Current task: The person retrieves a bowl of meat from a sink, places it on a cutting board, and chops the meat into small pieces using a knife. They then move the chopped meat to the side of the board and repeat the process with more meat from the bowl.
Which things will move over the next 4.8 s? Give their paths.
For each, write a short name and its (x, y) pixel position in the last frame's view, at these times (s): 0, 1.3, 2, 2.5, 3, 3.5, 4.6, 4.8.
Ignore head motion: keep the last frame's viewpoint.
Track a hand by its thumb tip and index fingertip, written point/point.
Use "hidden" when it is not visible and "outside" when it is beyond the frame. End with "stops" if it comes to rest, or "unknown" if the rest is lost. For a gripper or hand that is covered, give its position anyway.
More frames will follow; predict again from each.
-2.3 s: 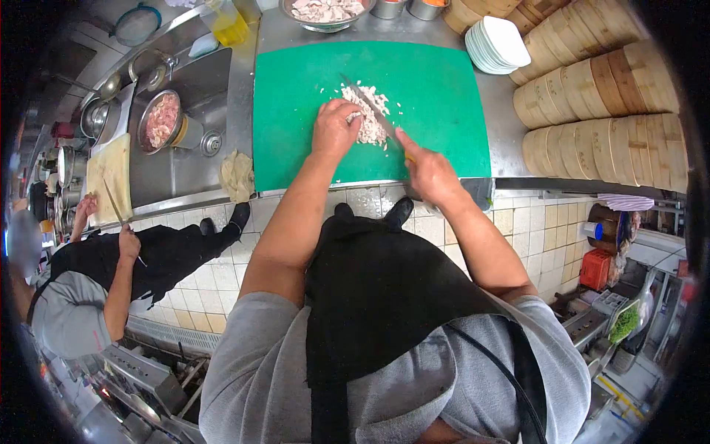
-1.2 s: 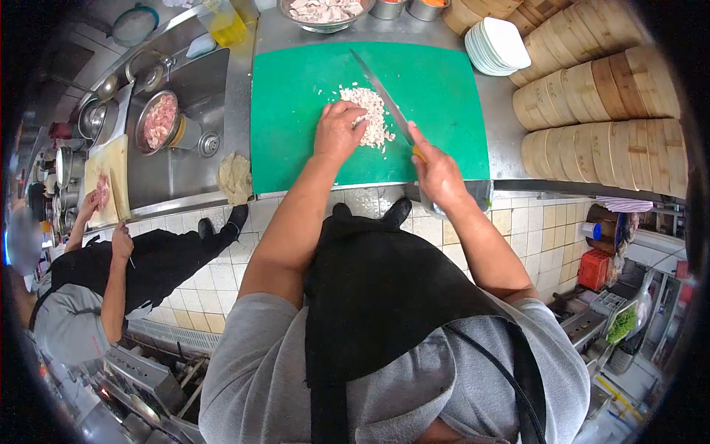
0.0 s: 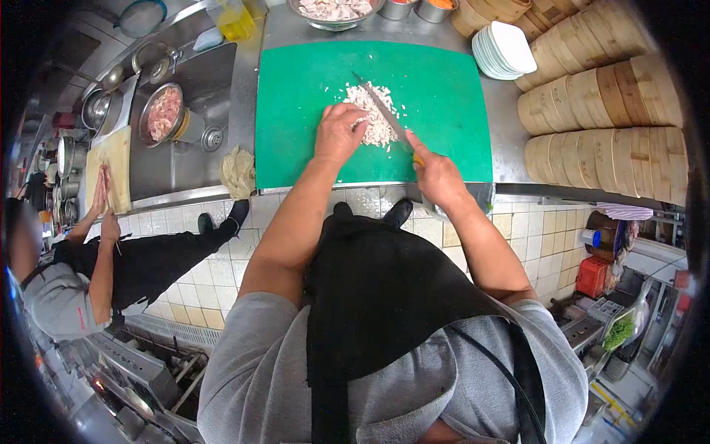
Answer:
yellow-handled chef's knife: (394, 123) (376, 128) (367, 137) (362, 135) (358, 137) (354, 159) (440, 133) (448, 152)
left hand: (365, 123)/(365, 113) (355, 127)/(356, 120) (349, 133)/(348, 128) (340, 139)/(340, 133) (321, 141)/(319, 138) (307, 140)/(304, 136) (372, 156)/(349, 90) (390, 139)/(377, 77)
right hand: (417, 166)/(410, 130) (407, 173)/(395, 138) (401, 182)/(387, 149) (398, 182)/(386, 149) (395, 187)/(383, 150) (391, 197)/(378, 161) (445, 173)/(452, 141) (447, 187)/(459, 159)

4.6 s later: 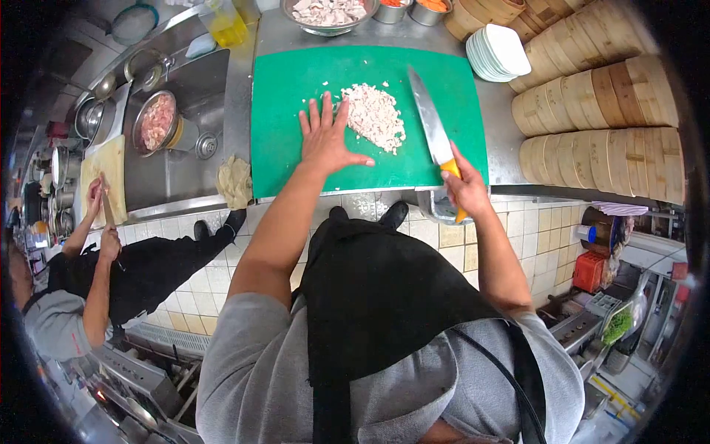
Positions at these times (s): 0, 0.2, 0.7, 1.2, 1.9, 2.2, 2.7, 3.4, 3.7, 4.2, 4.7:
yellow-handled chef's knife: (436, 138) (444, 156) (400, 137) (382, 127) (375, 126) (368, 134) (367, 134) (395, 119) (397, 121) (421, 119) (369, 148)
left hand: (369, 163)/(345, 96) (386, 145)/(372, 83) (380, 108)/(373, 87) (358, 121)/(358, 106) (354, 126)/(355, 118) (349, 127)/(348, 119) (323, 132)/(319, 123) (309, 118)/(289, 104) (342, 125)/(328, 110) (346, 127)/(336, 111) (271, 121)/(262, 111)
right hand: (442, 177)/(448, 145) (444, 191)/(455, 163) (405, 173)/(414, 135) (406, 173)/(398, 138) (400, 171)/(396, 132) (397, 174)/(387, 139) (397, 176)/(387, 138) (412, 165)/(409, 125) (415, 160)/(414, 121) (434, 158)/(429, 121) (401, 192)/(388, 155)

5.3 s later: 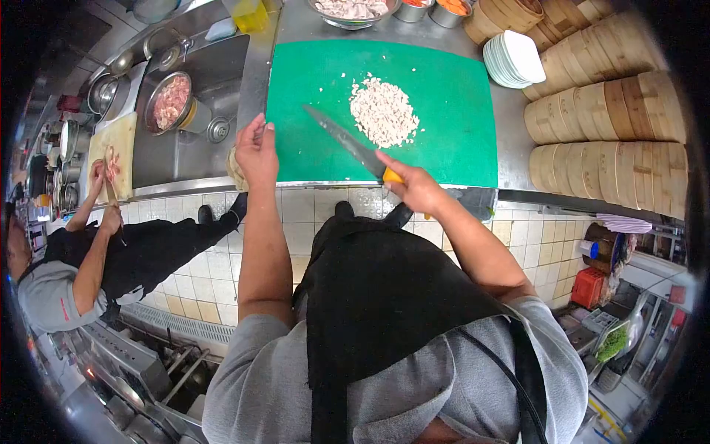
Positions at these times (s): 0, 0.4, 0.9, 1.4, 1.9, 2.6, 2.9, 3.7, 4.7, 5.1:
yellow-handled chef's knife: (367, 157) (428, 127) (438, 153) (409, 123) (403, 119) (393, 117) (391, 113) (393, 122) (429, 115) (428, 116)
pile of finely chopped meat: (384, 112) (387, 109) (403, 106) (389, 106) stops
left hand: (269, 125)/(259, 115) (362, 152)/(338, 101) (415, 126)/(397, 79) (390, 105)/(387, 88) (378, 110)/(377, 99) (372, 113)/(369, 106) (365, 114)/(365, 109) (313, 118)/(310, 115) (323, 120)/(319, 117) (322, 123)/(319, 120)
right hand: (387, 185)/(378, 150) (436, 167)/(439, 132) (438, 186)/(451, 159) (423, 166)/(424, 130) (420, 161)/(419, 123) (415, 166)/(409, 129) (412, 168)/(408, 131) (413, 168)/(410, 128) (443, 150)/(445, 113) (442, 157)/(440, 120)

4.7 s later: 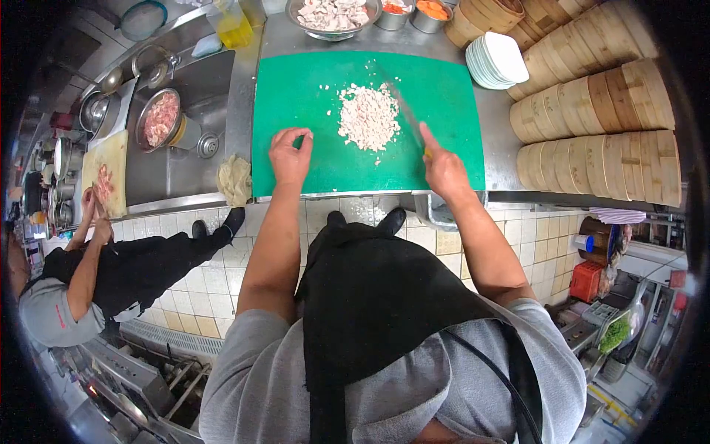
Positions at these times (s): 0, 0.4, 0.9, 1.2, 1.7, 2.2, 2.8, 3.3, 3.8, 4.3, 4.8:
yellow-handled chef's knife: (413, 122) (412, 124) (419, 129) (360, 158) (407, 133) (397, 129) (405, 128) (426, 138) (463, 136) (473, 147) (459, 172)
pile of finely chopped meat: (368, 117) (368, 117) (368, 117) (368, 117) (412, 101) (413, 102) (420, 102) (425, 104) (421, 109) stops
left hand: (308, 133)/(305, 130) (308, 136)/(305, 133) (307, 133)/(303, 129) (307, 133)/(303, 130) (307, 136)/(303, 133) (309, 136)/(305, 133) (304, 135)/(302, 133) (304, 134)/(302, 133) (403, 116)/(368, 91) (428, 111)/(414, 83) (355, 20)/outside
right hand: (428, 156)/(428, 119) (428, 164)/(424, 127) (432, 162)/(429, 127) (383, 193)/(376, 154) (412, 166)/(416, 131) (401, 160)/(408, 126) (410, 163)/(419, 131) (437, 171)/(441, 138) (472, 174)/(477, 143) (474, 185)/(485, 156) (452, 214)/(470, 189)

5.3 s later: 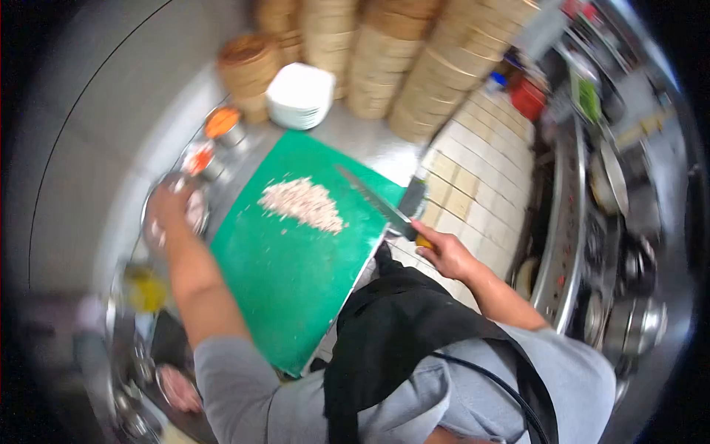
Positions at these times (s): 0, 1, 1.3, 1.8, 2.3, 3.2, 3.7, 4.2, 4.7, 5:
yellow-handled chef's knife: (395, 218) (411, 227) (402, 221) (363, 222) (361, 207) (427, 176) (350, 208) (319, 238) (312, 247) (313, 241)
handful of pale meat slices: (170, 195) (159, 194) (133, 190) (260, 270) (277, 284) (277, 284) (269, 272) (288, 261) (288, 258) (289, 253)
left hand: (192, 185)/(165, 185) (164, 193)/(150, 191) (137, 187)/(120, 189) (268, 269)/(251, 262) (270, 255)/(238, 241) (259, 149)/(258, 147) (280, 261)/(244, 281) (300, 258)/(287, 252) (297, 257)/(288, 256) (296, 257)/(289, 257)
right hand: (418, 253)/(411, 219) (431, 262)/(425, 229) (425, 254)/(417, 222) (394, 251)/(381, 217) (392, 231)/(375, 200) (453, 196)/(440, 173) (387, 219)/(362, 196) (358, 253)/(333, 234) (356, 253)/(326, 242) (355, 246)/(325, 235)

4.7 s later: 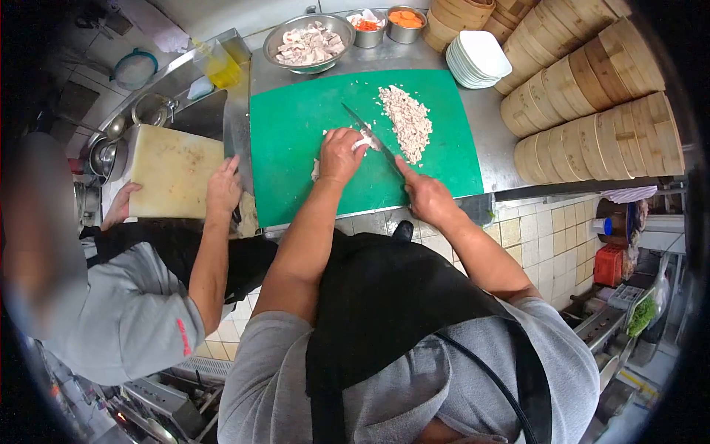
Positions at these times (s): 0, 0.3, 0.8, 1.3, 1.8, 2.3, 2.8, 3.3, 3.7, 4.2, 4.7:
yellow-handled chef's knife: (385, 150) (390, 147) (384, 153) (393, 152) (385, 148) (376, 150) (374, 151) (369, 152) (368, 144) (359, 147) (358, 148)
left hand: (365, 147)/(360, 139) (364, 146)/(360, 140) (358, 146)/(357, 145) (359, 147)/(356, 147) (359, 151)/(354, 144) (356, 150)/(355, 148) (357, 151)/(353, 147) (352, 158)/(347, 153) (348, 157)/(341, 150) (346, 160)/(341, 152) (343, 164)/(338, 155)
right hand: (408, 189)/(398, 158) (412, 183)/(403, 152) (409, 189)/(397, 157) (416, 187)/(406, 156) (405, 189)/(398, 155) (401, 186)/(391, 152) (400, 187)/(387, 155) (399, 189)/(383, 158) (395, 185)/(383, 151) (392, 187)/(376, 152) (388, 187)/(372, 154)

